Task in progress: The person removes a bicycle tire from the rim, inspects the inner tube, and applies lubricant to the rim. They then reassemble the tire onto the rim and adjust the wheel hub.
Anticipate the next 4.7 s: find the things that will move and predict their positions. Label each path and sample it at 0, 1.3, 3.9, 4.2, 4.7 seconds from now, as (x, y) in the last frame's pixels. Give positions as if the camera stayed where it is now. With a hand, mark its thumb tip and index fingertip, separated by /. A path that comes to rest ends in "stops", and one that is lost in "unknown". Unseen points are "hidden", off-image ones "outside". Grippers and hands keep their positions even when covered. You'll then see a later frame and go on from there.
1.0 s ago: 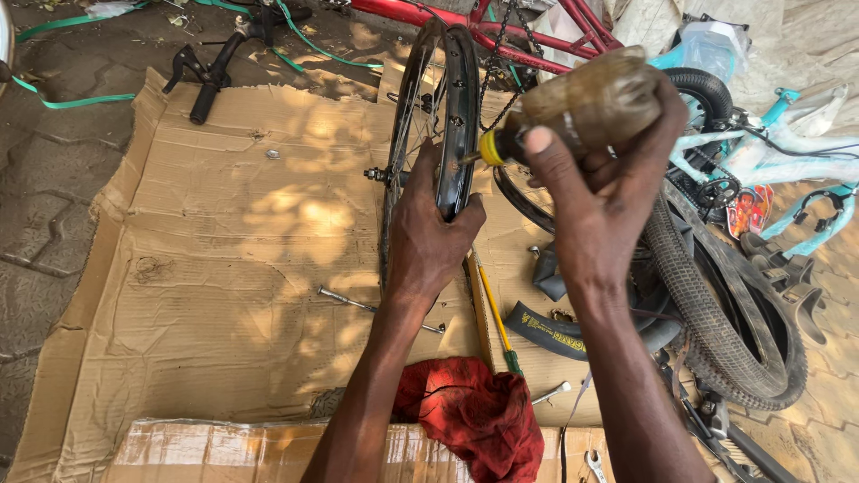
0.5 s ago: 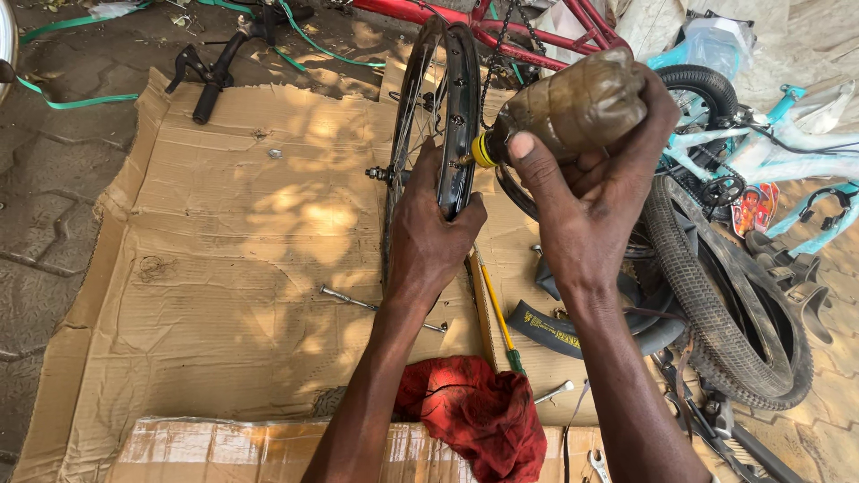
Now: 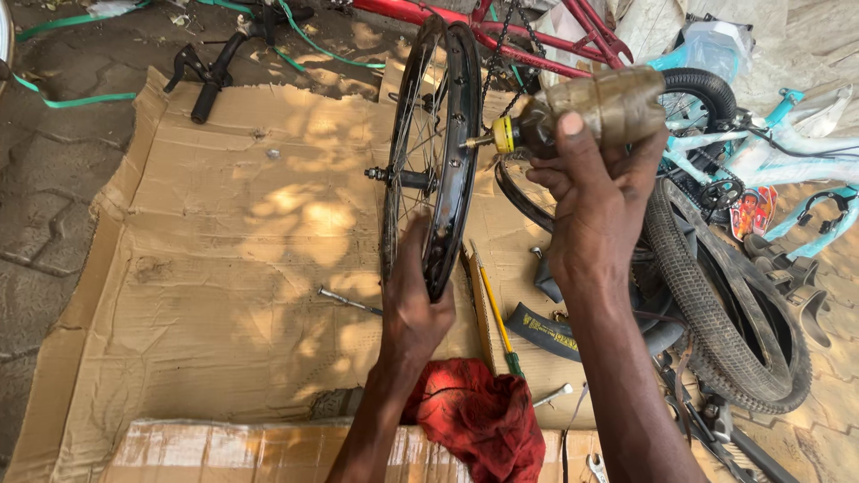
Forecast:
plastic oil bottle with yellow cap: (588, 113) (566, 94) (497, 318) (520, 314) (612, 195)
black spoked bicycle wheel with slim hub: (427, 172) (421, 173) (225, 186) stops
black spoked bicycle wheel with thick hub: (577, 215) (577, 215) hidden (463, 173) (478, 182)
left hand: (453, 255)/(421, 198) (448, 234)/(420, 179) unknown
right hand: (568, 126)/(627, 95) (559, 106)/(594, 87) (525, 318)/(488, 325) (550, 307)/(503, 314) (654, 195)/(593, 183)

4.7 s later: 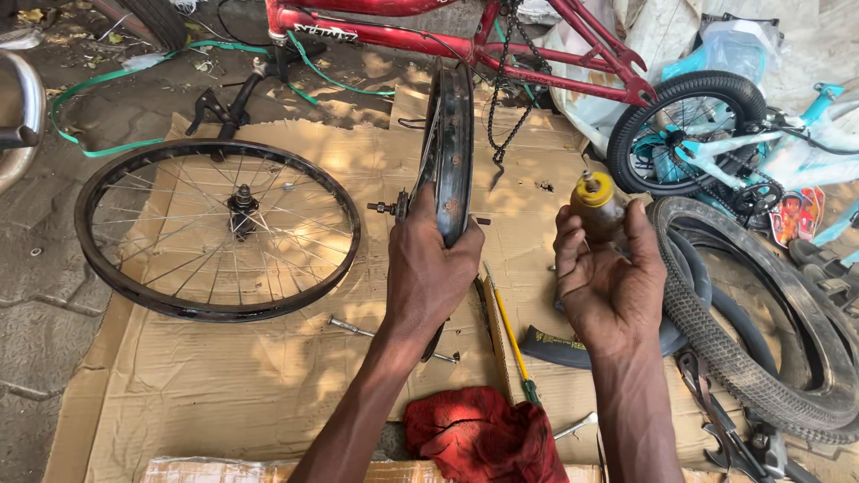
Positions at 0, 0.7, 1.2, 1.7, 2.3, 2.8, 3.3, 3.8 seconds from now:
plastic oil bottle with yellow cap: (599, 209) (573, 245) (593, 239) (576, 168) (570, 69) (550, 75) (548, 112) (568, 119)
black spoked bicycle wheel with thick hub: (440, 208) (426, 209) (424, 209) (422, 210) (426, 203) stops
left hand: (465, 230)/(456, 218) (438, 304)/(425, 292) (430, 255)/(401, 215) (443, 243)/(410, 170) (465, 261)/(420, 189) (468, 262)/(423, 187) (465, 252)/(420, 179) (468, 240)/(425, 169)
right hand: (639, 207)/(581, 198) (610, 241)/(550, 238) (635, 234)/(572, 230) (615, 159)/(585, 150) (518, 124)/(648, 31) (505, 114)/(622, 21) (502, 149)/(614, 70) (520, 169)/(633, 88)

